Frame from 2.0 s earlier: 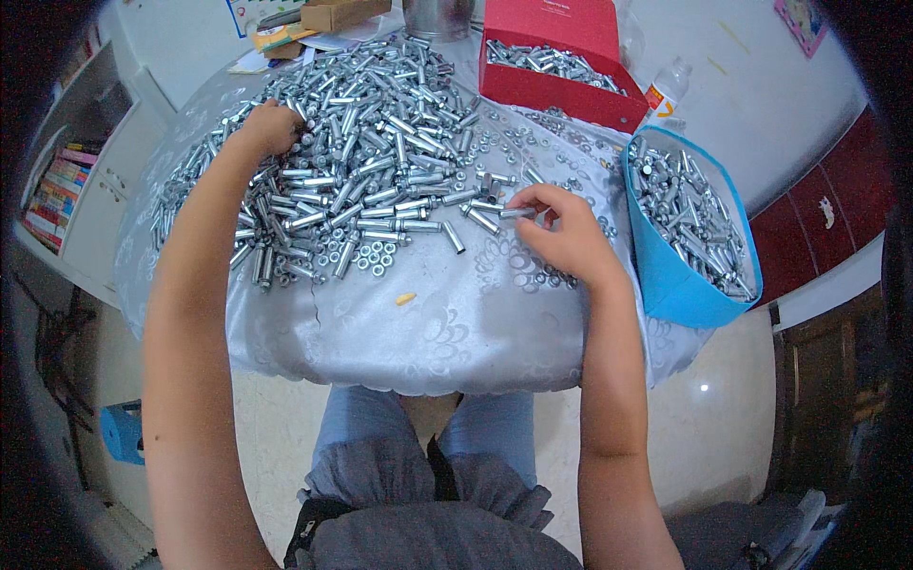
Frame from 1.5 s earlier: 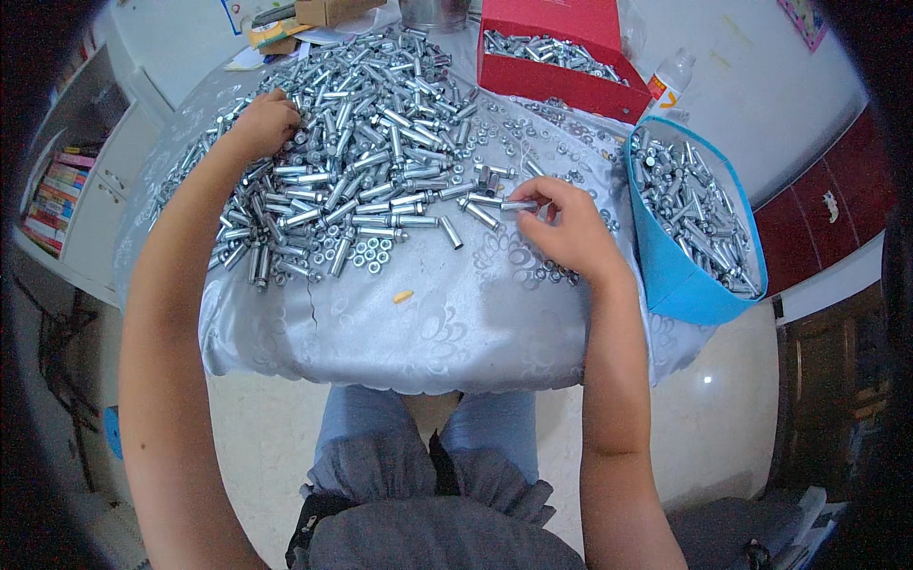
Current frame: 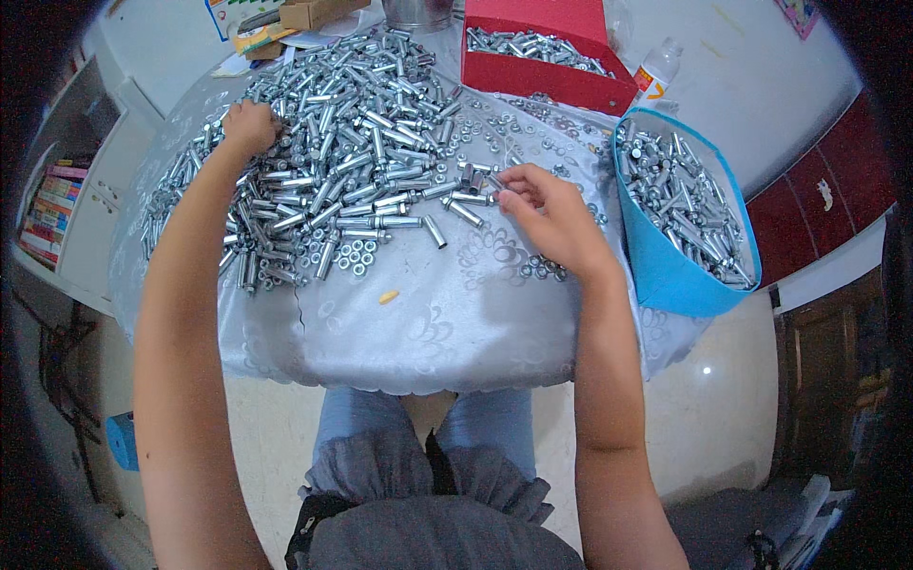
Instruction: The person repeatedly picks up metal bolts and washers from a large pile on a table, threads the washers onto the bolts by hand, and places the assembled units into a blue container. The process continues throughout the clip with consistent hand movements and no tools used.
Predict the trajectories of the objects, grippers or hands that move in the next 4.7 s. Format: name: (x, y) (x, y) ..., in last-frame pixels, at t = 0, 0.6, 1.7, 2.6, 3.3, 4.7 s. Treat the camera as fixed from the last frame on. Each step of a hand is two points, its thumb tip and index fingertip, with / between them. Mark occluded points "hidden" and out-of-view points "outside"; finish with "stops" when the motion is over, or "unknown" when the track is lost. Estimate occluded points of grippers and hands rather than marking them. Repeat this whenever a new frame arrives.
silver metal bolt sleeve: (498, 184) (487, 190) (481, 180) (436, 202) (421, 189) hidden
silver threaded bolt: (274, 125) (447, 161) (463, 184) (448, 200) (432, 187) (365, 118)
left hand: (272, 122)/(267, 118) (429, 146)/(437, 133) (458, 191)/(462, 179) (466, 195)/(471, 216) (449, 184)/(458, 189) (357, 112)/(377, 118)
right hand: (508, 197)/(506, 183) (494, 209)/(493, 191) (501, 187)/(509, 170) (522, 178)/(521, 164) (569, 189)/(574, 181) (565, 179)/(563, 165)

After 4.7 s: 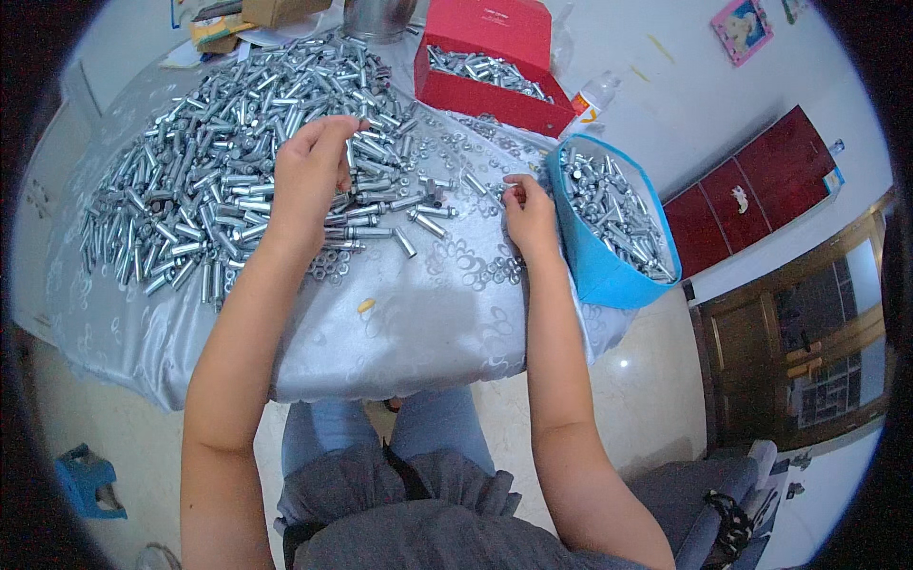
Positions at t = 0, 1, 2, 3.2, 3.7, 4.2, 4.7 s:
silver metal bolt sleeve: hidden (326, 158) (405, 172) (418, 185) (413, 183) (426, 192) (432, 187)
silver threaded bolt: (357, 127) (331, 154) (412, 169) (427, 184) (423, 181) (430, 189) (438, 184)
small flat metal washer: hidden hidden (477, 147) (435, 181) (429, 180) (437, 183) (446, 180)
left hand: (353, 121)/(366, 128) (355, 135)/(365, 136) (428, 167)/(428, 168) (423, 178)/(429, 194) (421, 176)/(421, 191) (427, 157)/(451, 188) (436, 162)/(446, 184)
right hand: (511, 194)/(510, 182) (496, 185)/(497, 177) (477, 153)/(484, 152) (445, 182)/(439, 175) (439, 185)/(435, 181) (441, 185)/(440, 176) (452, 195)/(453, 169)

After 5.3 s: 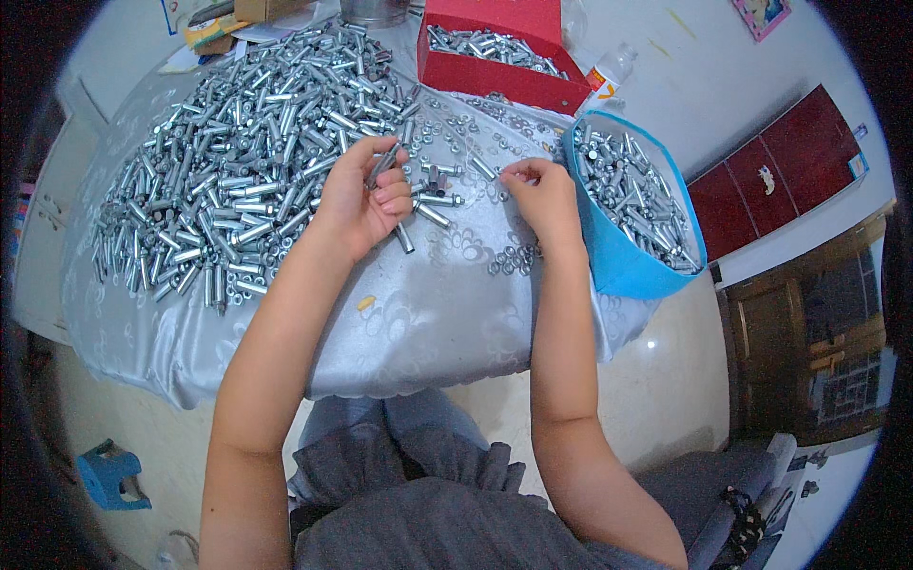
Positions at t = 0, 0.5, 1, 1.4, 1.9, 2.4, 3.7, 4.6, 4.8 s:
silver metal bolt sleeve: (382, 165) (379, 162) (381, 161) (405, 163) (432, 192) (426, 193) hidden hidden hidden
silver threaded bolt: (387, 160) (383, 157) (385, 155) (410, 158) (440, 190) (433, 191) hidden hidden hidden
small flat metal washer: (395, 148) (391, 147) (394, 146) (417, 153) hidden hidden hidden hidden hidden
small metal lock washer: hidden hidden hidden (513, 216) (450, 185) (444, 186) hidden hidden hidden
left hand: (388, 140)/(398, 156) (386, 135)/(397, 153) (389, 136)/(398, 155) (412, 139)/(416, 163) (445, 171)/(445, 197) (436, 172)/(440, 196) (461, 179)/(459, 203) (464, 164)/(462, 190) (461, 165)/(459, 190)
right hand: (509, 179)/(514, 173) (445, 238)/(442, 223) (522, 214)/(527, 205) (511, 218)/(516, 212) (458, 184)/(453, 176) (454, 185)/(451, 178) (496, 262)/(504, 251) (514, 271)/(514, 256) (514, 266)/(512, 250)

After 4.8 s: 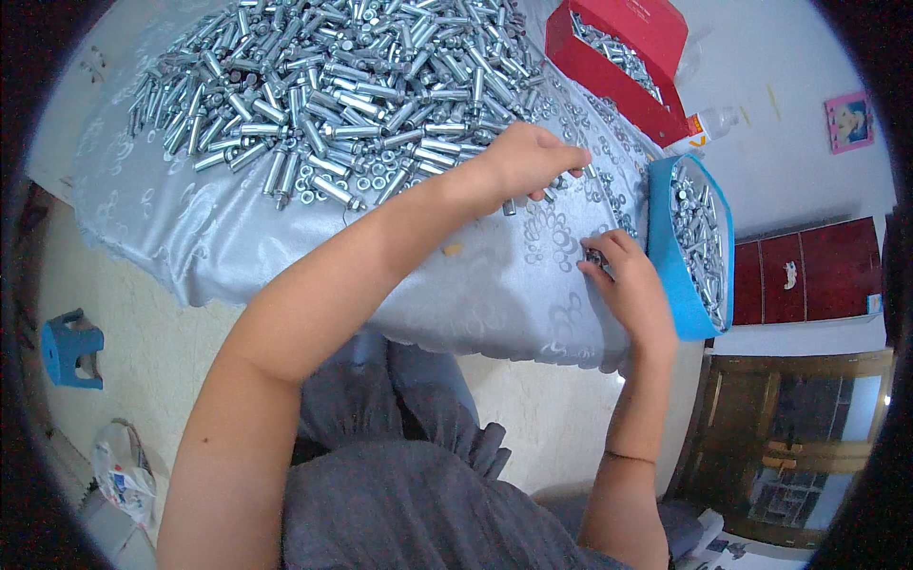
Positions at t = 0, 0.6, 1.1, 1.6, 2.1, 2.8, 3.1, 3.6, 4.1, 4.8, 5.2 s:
silver metal bolt sleeve: hidden hidden hidden (559, 151) (560, 155) (561, 163) (560, 163) (559, 167) (561, 165) (574, 184) hidden
silver threaded bolt: hidden hidden (565, 159) (568, 152) (565, 156) (566, 165) (565, 165) (563, 170) (565, 166) (583, 188) hidden
silver hex nut: (588, 255) (605, 176) (576, 159) (577, 156) (573, 160) (573, 170) (575, 170) (573, 175) (572, 167) (605, 200) hidden
left hand: (596, 158)/(578, 178) (590, 152)/(572, 173) (574, 144)/(562, 165) (572, 123)/(559, 148) (568, 126)/(552, 150) (570, 133)/(556, 159) (568, 133)/(555, 157) (573, 140)/(558, 163) (574, 141)/(553, 162) (595, 205)/(590, 205) (593, 170)/(603, 196)
right hand: (593, 267)/(595, 251) (607, 192)/(610, 177) (577, 171)/(582, 152) (578, 170)/(583, 150) (580, 166)/(575, 166) (571, 188)/(582, 171) (571, 186)/(586, 163) (564, 191)/(580, 170) (564, 178)/(567, 187) (648, 159)/(625, 182) (656, 163)/(640, 180)

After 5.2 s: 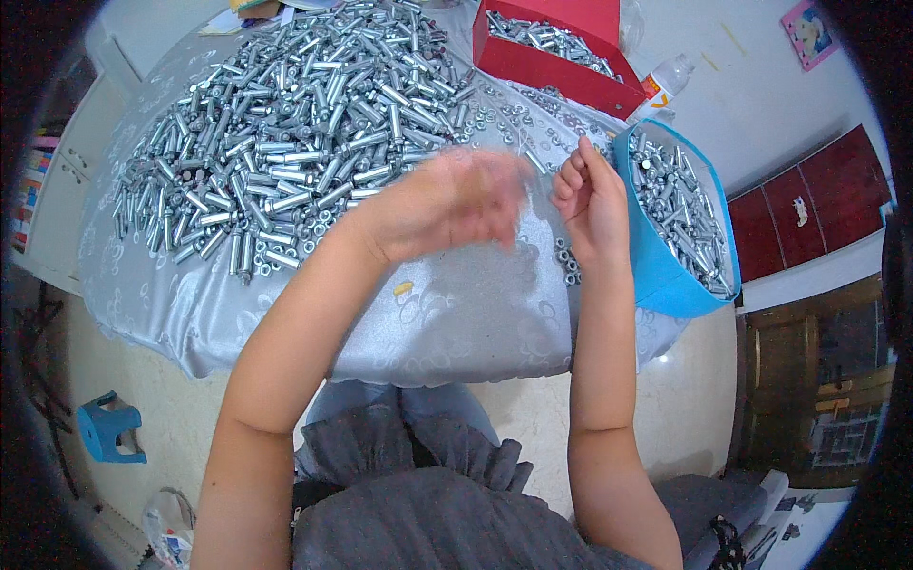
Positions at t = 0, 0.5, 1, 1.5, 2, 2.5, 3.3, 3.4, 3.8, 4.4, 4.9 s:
left hand: (492, 176)/(523, 197) (439, 91)/(487, 125) (424, 116)/(436, 115) (411, 118)/(415, 121) (268, 105)/(271, 96) (272, 97)/(280, 84) (264, 102)/(265, 99) (265, 101)/(267, 97) (247, 107)/(266, 101) (256, 101)/(262, 89) (275, 88)/(272, 89)
right hand: (590, 139)/(577, 162) (584, 138)/(574, 163) (581, 141)/(572, 158) (529, 180)/(530, 168) stops

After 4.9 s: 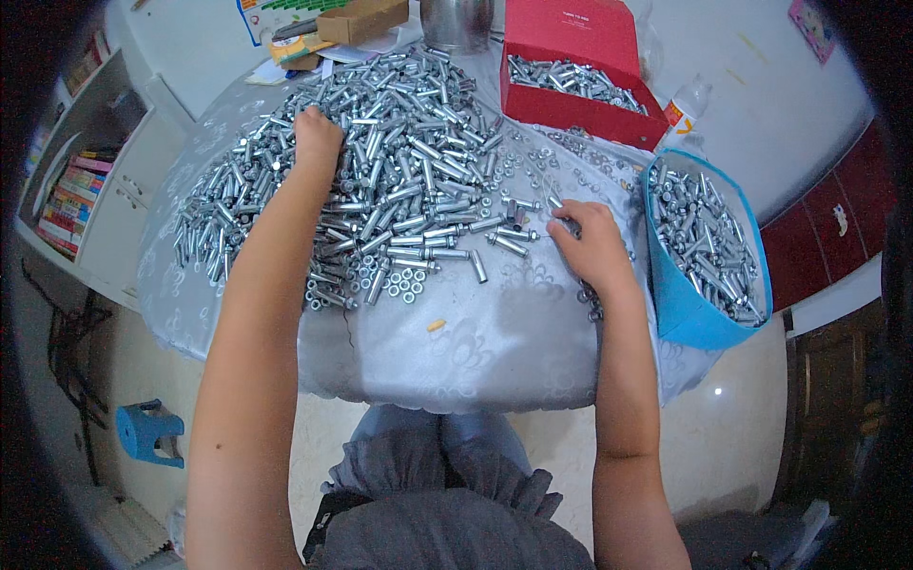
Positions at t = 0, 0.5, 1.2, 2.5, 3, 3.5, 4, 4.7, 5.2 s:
silver metal bolt sleeve: (556, 204) (556, 204) (556, 204) (531, 207) (537, 201) (508, 235) (472, 227) (448, 205) (450, 199)
silver threaded bolt: hidden hidden (277, 122) (502, 216) (498, 213) (492, 233) (479, 225) (456, 201) (457, 195)
left hand: (324, 140)/(322, 140) (318, 137)/(314, 134) (312, 141)/(310, 136) (479, 213)/(481, 229) (476, 209)/(477, 226) (508, 227)/(499, 241) (506, 216)/(502, 239) (456, 186)/(454, 211) (455, 184)/(454, 206)
right hand: (556, 228)/(562, 215) (555, 228)/(562, 215) (556, 224)/(561, 217) (538, 210)/(531, 187) (543, 203)/(536, 189) (506, 250)/(502, 234) (572, 193)/(565, 185) (602, 186)/(603, 182) (603, 192)/(603, 191)

